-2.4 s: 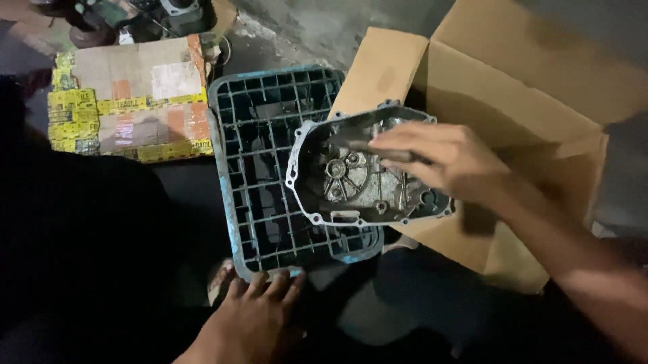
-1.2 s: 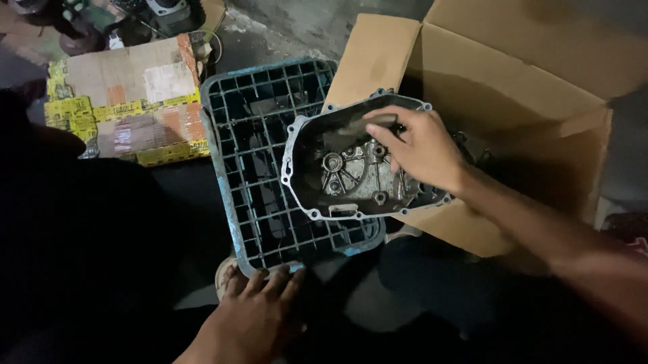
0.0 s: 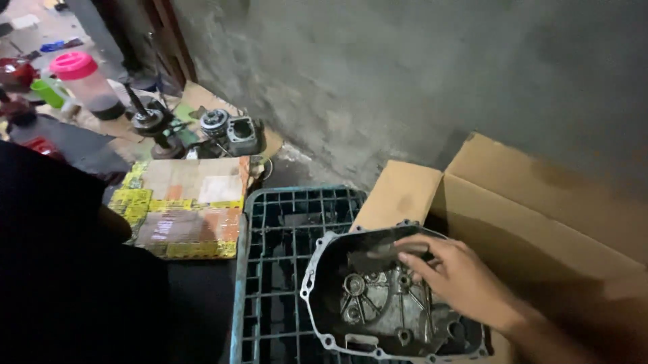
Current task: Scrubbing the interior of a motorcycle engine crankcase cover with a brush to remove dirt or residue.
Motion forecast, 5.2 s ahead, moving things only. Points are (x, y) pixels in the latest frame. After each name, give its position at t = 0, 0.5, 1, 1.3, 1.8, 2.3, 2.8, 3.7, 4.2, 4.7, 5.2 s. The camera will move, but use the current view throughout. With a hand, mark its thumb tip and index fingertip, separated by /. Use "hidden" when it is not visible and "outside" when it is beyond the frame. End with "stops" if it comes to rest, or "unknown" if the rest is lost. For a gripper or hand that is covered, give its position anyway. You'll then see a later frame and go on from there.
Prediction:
dark-handled cleaning brush: (390, 253) (392, 243) (401, 235) (391, 246) (398, 255) (385, 270) (377, 257) (385, 242) (399, 237) (406, 242) (391, 258)
right hand: (401, 254)/(390, 247) (409, 248)/(400, 235) (410, 247)/(403, 232) (395, 270)/(380, 247) (417, 272)/(395, 249) (424, 276)/(387, 273) (423, 262)/(378, 263) (399, 264)/(388, 243) (408, 249)/(405, 229) (430, 240)/(420, 232) (429, 255)/(423, 258)

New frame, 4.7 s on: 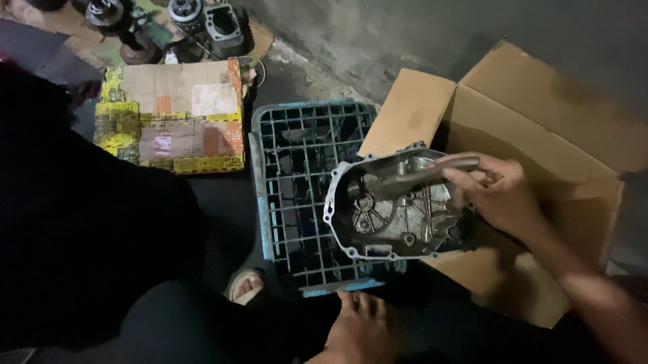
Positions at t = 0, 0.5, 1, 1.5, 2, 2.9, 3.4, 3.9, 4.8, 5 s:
dark-handled cleaning brush: (420, 177) (406, 192) (400, 193) (413, 175) (395, 204) (397, 190) (392, 204) (402, 190) (409, 169) (394, 175)
left hand: (390, 343)/(385, 317) (393, 346)/(384, 318) (384, 357)/(383, 326) (352, 356)/(364, 329) (370, 349)/(380, 329) outside/(391, 340) outside/(386, 336) (350, 355)/(359, 329) (326, 200)/(321, 198) (328, 206)/(324, 205)
right hand: (444, 176)/(434, 168) (441, 190)/(434, 191) (420, 201)/(414, 183) (423, 185)/(416, 175) (409, 206)/(404, 194) (408, 196)/(406, 182) (418, 215)/(393, 206) (429, 197)/(417, 190) (412, 182)/(405, 168) (400, 182)/(396, 172)

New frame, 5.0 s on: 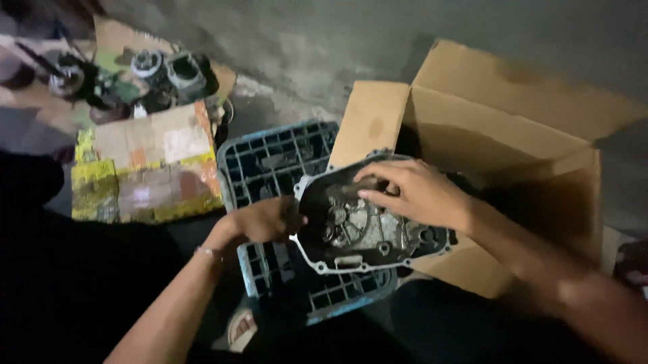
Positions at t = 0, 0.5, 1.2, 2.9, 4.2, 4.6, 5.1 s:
dark-handled cleaning brush: (360, 186) (355, 186) (366, 184) (362, 191) (359, 199) (389, 181) (364, 187)
left hand: (303, 228)/(301, 228) (306, 214)/(299, 218) (304, 161)/(296, 174) (211, 221)/(179, 223) (168, 219)/(187, 211) (279, 215)/(266, 197) (324, 174)/(312, 186)
right hand: (367, 191)/(362, 182) (365, 197)/(361, 184) (378, 192)/(372, 177) (380, 196)/(371, 180) (370, 215)/(364, 203) (392, 183)/(388, 174) (370, 192)/(366, 184)

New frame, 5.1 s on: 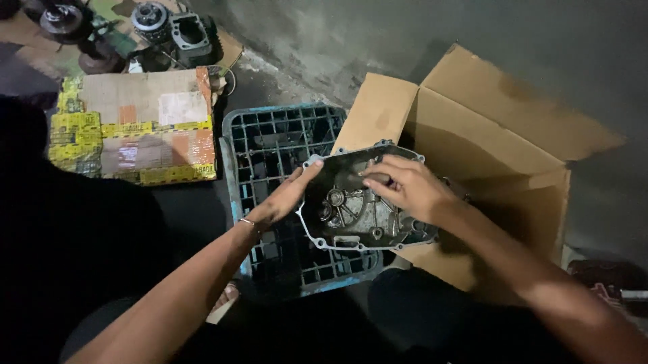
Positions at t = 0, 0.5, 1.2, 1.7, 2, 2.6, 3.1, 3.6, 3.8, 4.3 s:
dark-handled cleaning brush: (364, 180) (397, 187) (402, 215) (383, 266) (366, 231) (397, 214) (381, 197) (381, 204) (380, 211) (390, 218)
metal crankcase cover: (367, 199) (388, 215) (387, 238) (367, 239) (351, 228) (351, 243) (344, 230) (345, 236) (345, 238) (349, 244)
left hand: (331, 162)/(311, 174) (325, 187)/(320, 190) (325, 267)/(333, 246) (292, 293)/(315, 273) (293, 283)/(296, 269) (295, 269)/(288, 238) (293, 257)/(293, 242) (291, 246)/(282, 242) (291, 246)/(286, 243) (290, 248)/(296, 242)
right hand: (370, 185)/(367, 178) (378, 180)/(375, 175) (418, 228)/(403, 208) (396, 288)/(374, 259) (381, 258)/(365, 234) (408, 221)/(402, 214) (394, 206)/(390, 195) (397, 221)/(381, 208) (399, 222)/(387, 210) (394, 223)/(386, 214)

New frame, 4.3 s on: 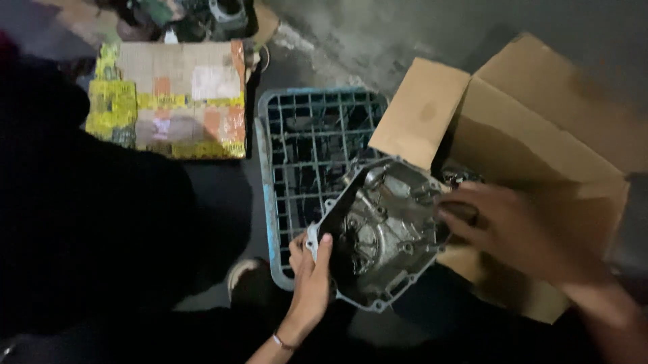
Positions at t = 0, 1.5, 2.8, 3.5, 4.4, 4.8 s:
dark-handled cleaning brush: (435, 211) (416, 196) (412, 203) (392, 213) (383, 221) (394, 223)
metal crankcase cover: (383, 232) (375, 214) stops
left hand: (324, 231)/(327, 223) (334, 243)/(324, 215) (355, 325)/(356, 302) (350, 340)/(352, 326) (354, 337)/(351, 329) (356, 347)/(353, 333)
right hand: (439, 217)/(431, 207) (439, 220)/(433, 192) (426, 212)/(416, 202) (409, 224)/(395, 210) (394, 233)/(394, 224) (389, 232)/(390, 223)

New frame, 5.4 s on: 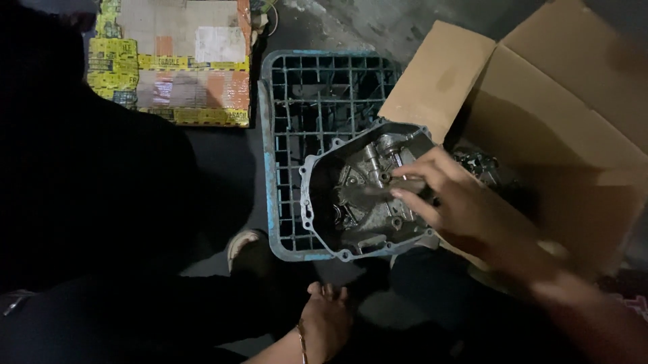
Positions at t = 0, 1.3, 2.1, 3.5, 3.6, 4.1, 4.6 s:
dark-handled cleaning brush: (385, 191) (384, 172) (402, 145) (413, 178) (413, 173) (441, 135) (437, 149)
left hand: (350, 324)/(344, 312) (348, 313)/(353, 293) (349, 312)/(350, 296) (343, 312)/(343, 300) (343, 311)/(345, 299) (345, 316)/(345, 304) (346, 318)/(349, 301)
right hand: (398, 196)/(399, 179) (388, 184)/(378, 164) (407, 156)/(411, 146) (422, 192)/(418, 175) (419, 185)/(419, 168) (441, 149)/(440, 134) (439, 153)/(437, 144)

